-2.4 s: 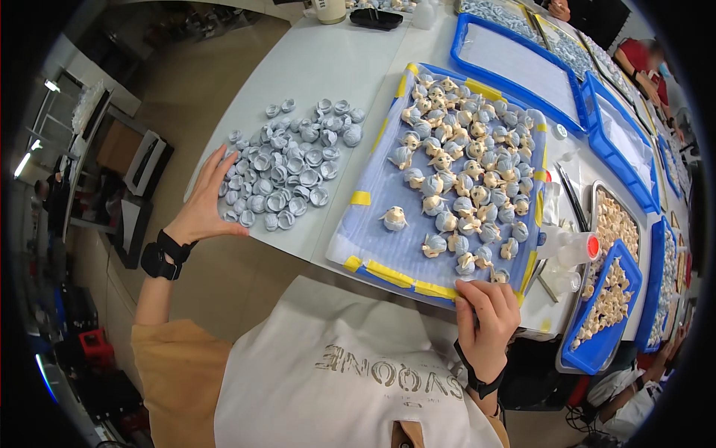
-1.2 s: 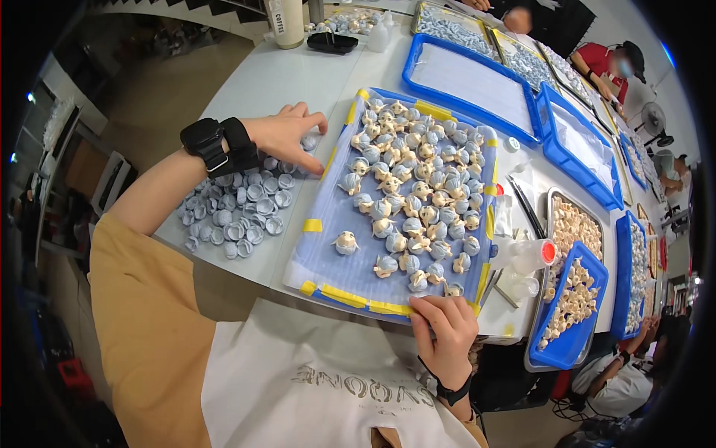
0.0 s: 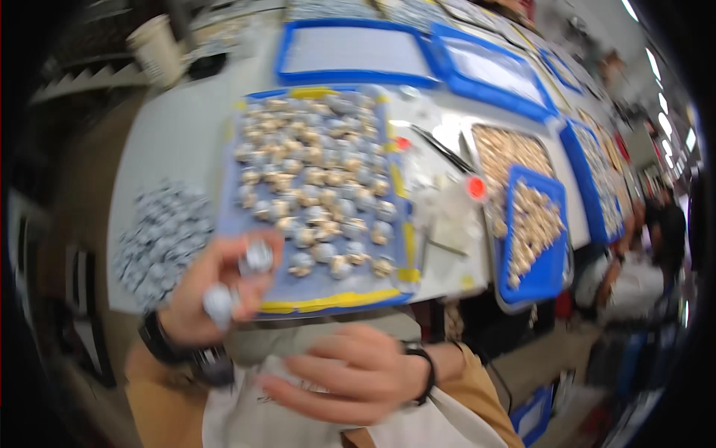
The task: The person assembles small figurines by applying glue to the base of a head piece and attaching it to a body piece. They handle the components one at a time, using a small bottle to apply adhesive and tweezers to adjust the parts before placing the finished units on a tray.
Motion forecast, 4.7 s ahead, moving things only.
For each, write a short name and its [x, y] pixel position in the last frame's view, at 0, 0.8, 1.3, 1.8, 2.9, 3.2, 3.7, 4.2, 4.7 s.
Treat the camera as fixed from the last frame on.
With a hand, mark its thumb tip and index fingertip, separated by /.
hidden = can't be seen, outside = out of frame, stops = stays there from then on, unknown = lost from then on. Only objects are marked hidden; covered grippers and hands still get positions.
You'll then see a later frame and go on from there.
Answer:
bunch of light blue hair pieces: [239, 280] [301, 304] [314, 331] [313, 335] [301, 317] [301, 319] [302, 319] [313, 315] [315, 318]
cream doll head piece: hidden [553, 228] [357, 330] [346, 336] [480, 234] [479, 233] [489, 245] [510, 258] [477, 305]
left hand: [238, 241]/[273, 243] [280, 295]/[318, 281] [327, 341]/[346, 319] [327, 353]/[337, 327] [302, 330]/[316, 307] [305, 336]/[315, 306] [306, 335]/[315, 305] [318, 334]/[323, 301] [321, 340]/[328, 302]
right hand: [310, 389]/[287, 373] [555, 235]/[553, 222] [372, 342]/[350, 329] [356, 351]/[343, 324] [485, 242]/[491, 225] [485, 240]/[491, 223] [486, 256]/[496, 238] [512, 267]/[518, 251] [472, 314]/[481, 287]

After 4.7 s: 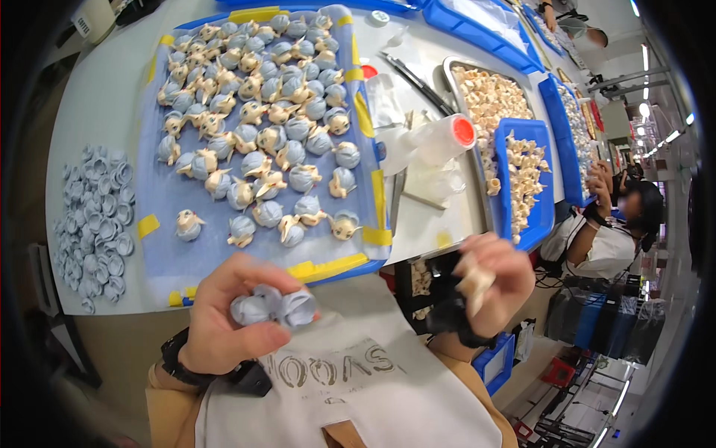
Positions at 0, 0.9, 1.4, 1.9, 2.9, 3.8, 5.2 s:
bunch of light blue hair pieces: [272, 308] [269, 317] [262, 309] [277, 312] [280, 330] [264, 339] [262, 298]
cream doll head piece: [474, 280] [311, 312] [273, 314] hidden hidden hidden hidden
cream doll head piece: hidden hidden hidden [540, 161] [315, 327] [419, 311] [471, 184]
left hand: [285, 338]/[286, 284] [294, 327]/[284, 261] [269, 317]/[281, 302] [269, 284]/[309, 290] [295, 302]/[314, 317] [269, 297]/[284, 346] [264, 318]/[295, 274]
right hand: [469, 290]/[481, 259] [301, 328]/[296, 279] [315, 366]/[302, 291] [540, 162]/[544, 155] [309, 348]/[305, 312] [409, 320]/[428, 283] [470, 188]/[478, 172]

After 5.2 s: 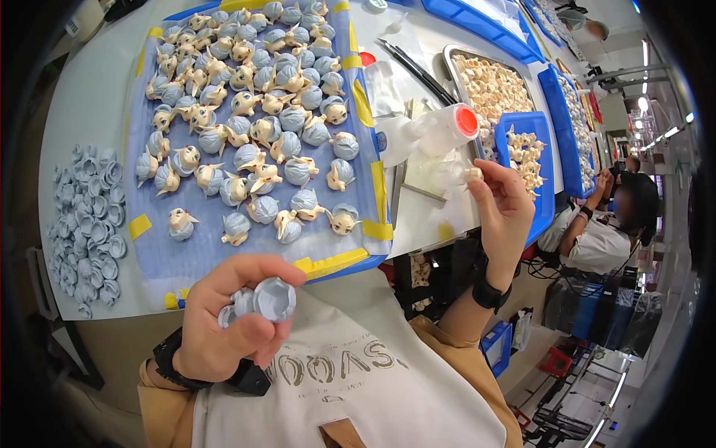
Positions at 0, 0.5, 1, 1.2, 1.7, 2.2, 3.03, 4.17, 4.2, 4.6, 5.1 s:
bunch of light blue hair pieces: [260, 302] [258, 310] [262, 296] [259, 290] [273, 303] [286, 313] [241, 313] [244, 317] [244, 319] [253, 319] [267, 331]
cream doll head piece: [473, 176] [463, 169] [469, 176] [469, 177] [466, 173] [365, 318] [279, 326] hidden hidden hidden hidden
cream doll head piece: hidden hidden hidden hidden hidden hidden hidden [281, 276] [283, 280] [356, 296] [477, 175]
left hand: [263, 324]/[293, 274] [278, 340]/[284, 275] [264, 310]/[285, 258] [261, 302]/[280, 248] [301, 329]/[305, 279] [331, 343]/[325, 287] [270, 318]/[280, 302] [266, 268]/[308, 272] [262, 266]/[301, 271] [250, 295]/[300, 276] [272, 326]/[292, 313]
right hand: [472, 180]/[480, 164] [461, 179]/[472, 157] [468, 181]/[482, 170] [468, 180]/[480, 168] [469, 178]/[478, 161] [351, 355]/[371, 305] [300, 338]/[293, 285] [312, 304]/[295, 266] [311, 308]/[291, 270] [363, 314]/[375, 280] [479, 183]/[482, 163]

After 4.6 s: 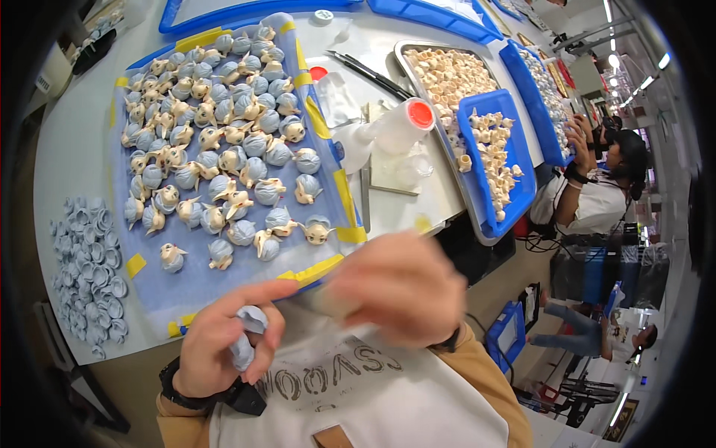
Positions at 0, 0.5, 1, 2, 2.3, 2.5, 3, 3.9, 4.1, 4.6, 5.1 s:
bunch of light blue hair pieces: [246, 334] [259, 343] [267, 330] [258, 325] [261, 326] [260, 328] [259, 328] [155, 219] [141, 199] [270, 330] [312, 350]
cream doll head piece: [333, 300] [443, 167] [429, 168] [299, 318] [304, 315] [302, 318] [302, 326] [240, 299] [189, 129] hidden hidden
left hand: [240, 312]/[283, 289] [263, 338]/[279, 324] [263, 334]/[291, 302] [298, 348]/[276, 300] [297, 344]/[275, 303] [295, 346]/[275, 308] [282, 346]/[277, 296] [219, 298]/[237, 291] [145, 145]/[179, 151] [290, 357]/[291, 314] [298, 355]/[332, 318]
right hand: [345, 316]/[346, 283] [446, 173]/[446, 154] [435, 173]/[441, 157] [312, 336]/[304, 302] [326, 321]/[309, 303] [313, 331]/[306, 306] [308, 344]/[295, 305] [324, 364]/[309, 288] [419, 256]/[448, 209] [517, 177]/[519, 171] [349, 348]/[333, 349]

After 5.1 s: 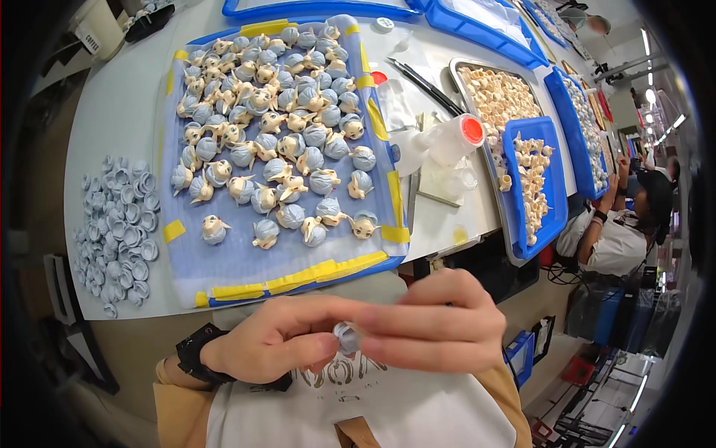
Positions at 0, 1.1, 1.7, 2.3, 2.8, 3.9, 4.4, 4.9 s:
bunch of light blue hair pieces: [345, 337] [330, 330] [346, 328] [337, 315] [331, 303] stops
cream doll head piece: hidden [365, 310] [376, 310] [492, 189] [477, 184] stops
left hand: [331, 340]/[368, 309] [340, 338]/[363, 302] [349, 342]/[370, 307] [330, 325]/[348, 296] [324, 312]/[345, 280] [330, 319]/[338, 279] stops
right hand: [384, 338]/[371, 335] [361, 330]/[360, 296] [372, 325]/[373, 289] [493, 198]/[497, 176] [484, 193]/[486, 170] [486, 191]/[491, 170] [485, 190]/[484, 171] [485, 190]/[485, 172]

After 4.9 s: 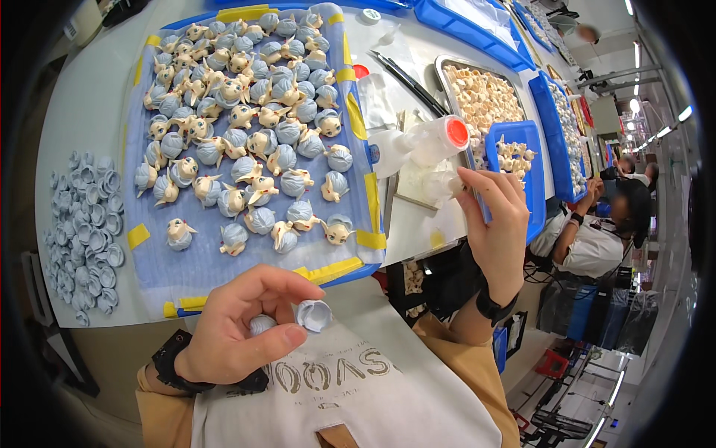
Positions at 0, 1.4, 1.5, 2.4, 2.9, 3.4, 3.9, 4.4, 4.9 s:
bunch of light blue hair pieces: [304, 318] [249, 336] [251, 343] [250, 367] [252, 337] [253, 331] [249, 319] stops
cream doll head piece: [458, 186] [321, 329] [313, 339] hidden hidden hidden hidden hidden hidden
small white glue squeeze bottle: [388, 152] [388, 152] [388, 152] [395, 152] [425, 172] [481, 253] [484, 233] [500, 216] [499, 214]
left hand: [302, 338]/[310, 294] [300, 342]/[288, 282] [299, 342]/[298, 318] [253, 341]/[293, 344] [226, 329]/[290, 302] [235, 341]/[266, 297] [236, 327]/[262, 286] stops
right hand: [466, 193]/[468, 174] [315, 337]/[319, 297] [313, 350]/[314, 307] [375, 183]/[418, 141] [413, 174]/[435, 160] [471, 253]/[482, 225] [478, 239]/[482, 203] [498, 225]/[491, 194] [499, 225]/[488, 192]

